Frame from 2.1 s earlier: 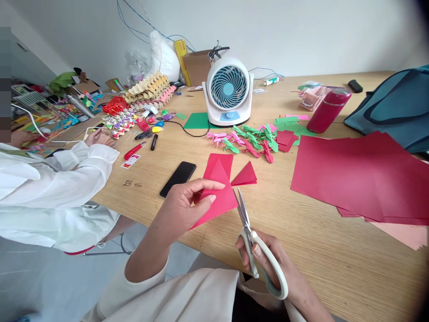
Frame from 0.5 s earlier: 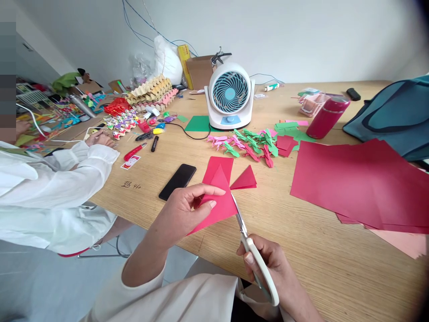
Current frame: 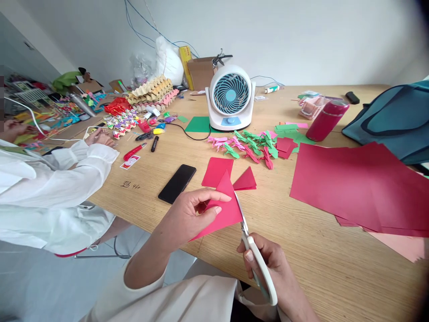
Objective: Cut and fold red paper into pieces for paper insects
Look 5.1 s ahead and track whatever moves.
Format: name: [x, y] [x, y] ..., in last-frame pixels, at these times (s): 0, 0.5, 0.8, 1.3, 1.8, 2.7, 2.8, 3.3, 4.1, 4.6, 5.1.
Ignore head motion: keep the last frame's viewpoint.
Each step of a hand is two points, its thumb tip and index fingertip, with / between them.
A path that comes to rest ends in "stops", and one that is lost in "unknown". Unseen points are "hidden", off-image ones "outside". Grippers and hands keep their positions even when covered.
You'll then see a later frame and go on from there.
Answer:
white-handled scissors: [249, 241] [249, 240] [248, 239] [246, 241] [246, 240] [249, 240] [249, 239] [250, 239] [252, 233] [278, 220] outside
red paper triangle: [223, 209] [224, 213] [224, 213] [220, 218] [222, 224] [225, 232] [225, 232] [226, 233] [229, 227] [227, 201] [228, 178]
left hand: [218, 207]/[228, 201] [221, 210]/[231, 204] [220, 210]/[229, 204] [222, 201]/[229, 200] [223, 204]/[231, 205] [227, 210]/[236, 214] [227, 210]/[236, 214] [228, 211]/[238, 216] [232, 206]/[241, 211] [229, 190]/[234, 188] [229, 168]/[230, 164]
right hand: [242, 250]/[241, 262] [242, 249]/[239, 258] [240, 248]/[240, 258] [238, 250]/[239, 260] [237, 248]/[238, 258] [237, 246]/[242, 257] [238, 245]/[242, 257] [239, 245]/[240, 254] [243, 241]/[246, 250] [270, 226]/[273, 232] outside

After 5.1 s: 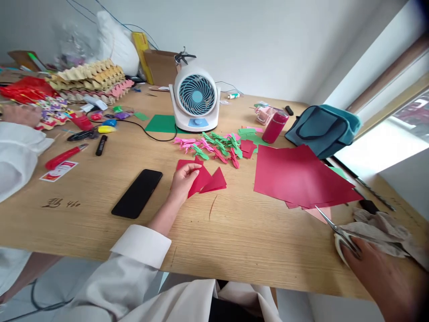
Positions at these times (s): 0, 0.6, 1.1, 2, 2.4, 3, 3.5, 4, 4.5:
white-handled scissors: [340, 234] [348, 241] stops
red paper triangle: [200, 181] [200, 184] [199, 183] [200, 180] [203, 183] [230, 185] [232, 198] [234, 200] [237, 204]
thin red paper sliver: [212, 207] [212, 207] [212, 207] [243, 163] [253, 148] hidden hidden hidden hidden
left hand: [200, 170]/[200, 167] [198, 175]/[200, 172] [199, 174]/[200, 168] [198, 172]/[199, 168] [200, 174]/[203, 170] [226, 173]/[224, 168] [227, 176]/[223, 183] [234, 183]/[230, 192] [236, 193]/[228, 201]
right hand: [339, 242]/[344, 244] outside outside [240, 176]/[240, 179] [254, 148]/[254, 147] [233, 182]/[236, 187] [233, 189]/[236, 195] [237, 187]/[239, 195] [238, 186]/[241, 192]

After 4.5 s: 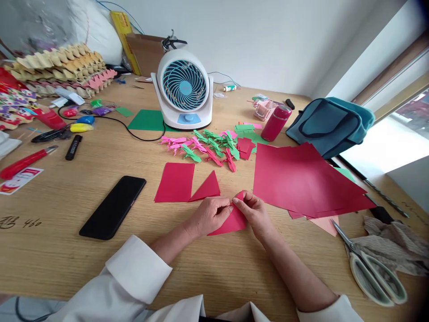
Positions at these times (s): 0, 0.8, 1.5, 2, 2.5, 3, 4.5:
red paper triangle: [233, 220] [233, 222] [249, 207] [249, 193] [260, 184] [243, 191] [249, 212]
red paper triangle: [208, 188] [208, 188] [208, 188] [208, 188] [208, 188] [213, 187] [214, 205]
small red paper square: [175, 182] [175, 182] [175, 182] [175, 182] [175, 182] [175, 182] [160, 179]
left hand: [232, 206]/[223, 216] [233, 208]/[223, 216] [231, 208]/[224, 221] [229, 198]/[222, 211] [214, 186]/[211, 196] [215, 196]/[215, 179] [181, 179]/[191, 173]
right hand: [234, 200]/[238, 205] [238, 198]/[240, 204] [261, 186]/[264, 196] [262, 185]/[253, 183] [260, 184]/[265, 195] [255, 188]/[256, 181] [248, 195]/[246, 186]

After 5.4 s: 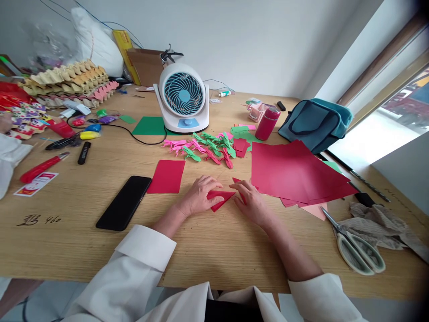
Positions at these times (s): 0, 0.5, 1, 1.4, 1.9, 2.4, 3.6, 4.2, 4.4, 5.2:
left hand: [224, 199]/[225, 190] [220, 199]/[227, 196] [220, 194]/[222, 197] [220, 193]/[222, 195] [217, 198]/[222, 197] [225, 197]/[227, 196] [222, 195]/[219, 196] [219, 208]/[216, 207] [218, 208]/[217, 208] [218, 203]/[216, 206]
right hand: [236, 196]/[229, 188] [232, 199]/[227, 195] [230, 196]/[227, 195] [234, 194]/[230, 193] [235, 195]/[228, 194] [234, 195]/[229, 194] [237, 197]/[238, 198] [235, 205]/[236, 210] stops

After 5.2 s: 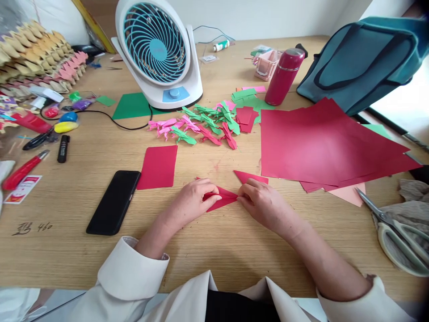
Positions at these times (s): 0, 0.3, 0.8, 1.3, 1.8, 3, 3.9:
left hand: [219, 196]/[217, 200] [218, 192]/[216, 196] [218, 189]/[214, 193] stops
right hand: [241, 195]/[243, 200] [240, 196]/[244, 201] [238, 195]/[245, 200] [237, 193]/[244, 198] [250, 211]/[238, 204] [248, 209]/[240, 199] [245, 209]/[240, 197]

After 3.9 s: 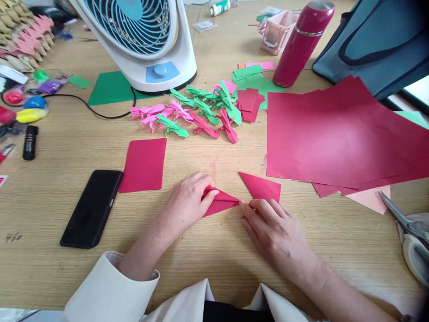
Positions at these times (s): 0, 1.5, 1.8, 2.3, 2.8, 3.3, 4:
red paper triangle: [217, 201] [212, 200] [211, 202] [209, 202] [210, 201] [209, 201] [208, 198]
left hand: [214, 189]/[212, 194] [203, 189]/[201, 193] [204, 189]/[201, 192] [204, 188]/[200, 194] [201, 187]/[199, 194] [200, 187]/[200, 193] [205, 212]/[213, 198]
right hand: [247, 218]/[240, 203] [241, 219]/[235, 202] [236, 218]/[233, 201] [224, 216]/[220, 198] stops

